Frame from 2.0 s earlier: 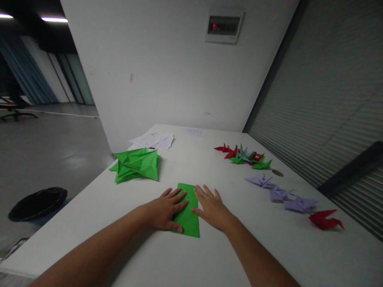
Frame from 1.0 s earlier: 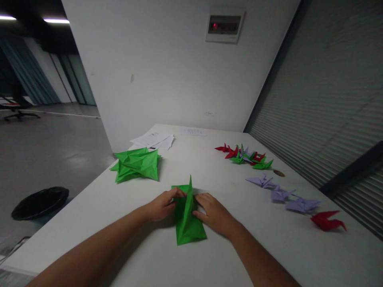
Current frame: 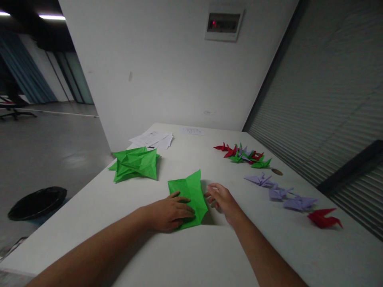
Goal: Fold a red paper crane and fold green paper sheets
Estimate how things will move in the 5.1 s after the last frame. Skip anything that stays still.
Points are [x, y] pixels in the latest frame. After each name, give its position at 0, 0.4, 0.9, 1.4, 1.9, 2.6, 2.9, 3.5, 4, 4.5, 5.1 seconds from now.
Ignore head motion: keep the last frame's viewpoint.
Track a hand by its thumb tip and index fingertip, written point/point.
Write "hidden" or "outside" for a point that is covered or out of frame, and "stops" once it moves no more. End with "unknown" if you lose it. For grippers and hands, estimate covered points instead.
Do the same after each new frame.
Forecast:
green square paper sheet: [191, 202] [192, 203] [199, 206] [196, 206] [195, 206] [195, 204] [195, 201] [193, 194] stops
left hand: [181, 224]/[197, 219] [186, 232]/[198, 226] [188, 246]/[201, 226] [172, 225]/[183, 206] [167, 209]/[180, 202] [170, 203]/[177, 203] [168, 200]/[175, 201] [172, 202]/[174, 200] [172, 195]/[170, 198] [170, 195]/[172, 187] [171, 197]/[177, 199]
right hand: [206, 187]/[207, 189] [203, 190]/[207, 188] [212, 199]/[211, 186] [215, 203]/[212, 195] [218, 204]/[206, 202] [218, 210]/[207, 199] [217, 217]/[207, 200] [211, 205]/[208, 201] [210, 197]/[217, 205] [210, 197]/[216, 205] [209, 201]/[214, 206]

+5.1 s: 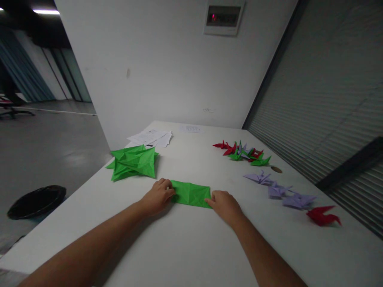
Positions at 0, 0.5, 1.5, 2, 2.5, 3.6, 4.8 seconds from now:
left hand: [170, 196]/[175, 198] [172, 200]/[183, 195] [172, 201]/[183, 195] [174, 199]/[179, 191] unknown
right hand: [207, 199]/[213, 204] [200, 196]/[199, 188] [187, 209]/[190, 189] [193, 204]/[197, 187] [199, 201]/[205, 186] [207, 193]/[207, 179] [211, 192]/[208, 196]

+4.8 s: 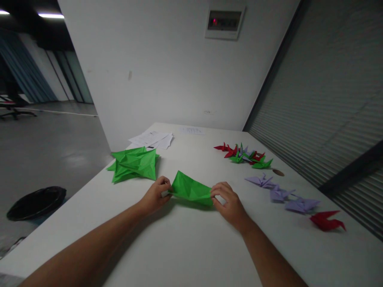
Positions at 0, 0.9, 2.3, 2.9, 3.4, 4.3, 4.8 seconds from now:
green square paper sheet: [191, 192] [189, 201] [187, 202] [187, 201] [190, 195] stops
left hand: [169, 195]/[173, 194] [164, 201]/[176, 204] [171, 191]/[172, 174] [171, 189]/[168, 180] [170, 194]/[171, 189] [168, 195]/[172, 188] [167, 193]/[170, 188]
right hand: [213, 195]/[210, 199] [211, 245]/[199, 219] [208, 194]/[213, 184] [209, 195]/[212, 189] [213, 192]/[215, 193] [209, 199]/[206, 189] [209, 198]/[206, 190]

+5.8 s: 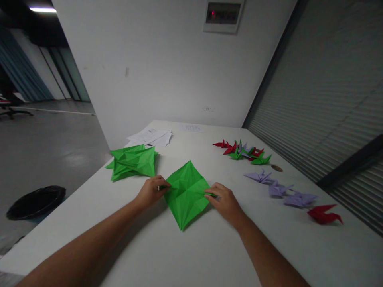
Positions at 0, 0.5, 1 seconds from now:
left hand: [168, 188]/[170, 188] [172, 191]/[173, 180] [173, 220]/[183, 193]

